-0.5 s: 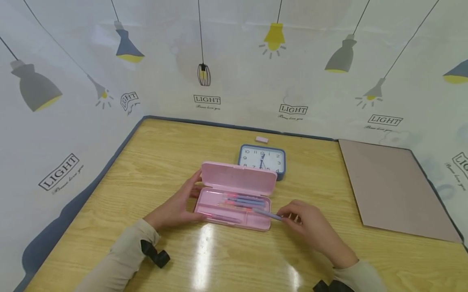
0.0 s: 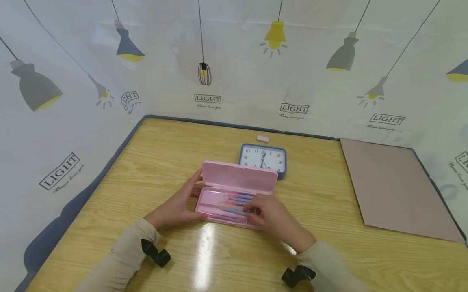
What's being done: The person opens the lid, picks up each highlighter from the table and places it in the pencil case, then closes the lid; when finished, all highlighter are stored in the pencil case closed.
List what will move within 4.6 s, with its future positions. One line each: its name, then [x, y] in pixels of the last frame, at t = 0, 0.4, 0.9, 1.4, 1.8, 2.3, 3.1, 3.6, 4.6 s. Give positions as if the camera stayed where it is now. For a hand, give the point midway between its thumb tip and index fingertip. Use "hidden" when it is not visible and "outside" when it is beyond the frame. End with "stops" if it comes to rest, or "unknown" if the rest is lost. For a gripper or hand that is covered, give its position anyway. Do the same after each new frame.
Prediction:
pink pencil case: [235, 198] [235, 197] [235, 196] [235, 197] [235, 199] [235, 199] [233, 202] [233, 207] [231, 207]
blue-purple highlighter: [238, 212] [221, 212] [219, 210] [219, 210] [220, 211] [220, 211] [220, 211] [220, 211] hidden
right hand: [245, 210] [228, 210] [224, 210] [226, 208] [249, 188] [270, 168] [264, 182] [259, 197] [253, 215]

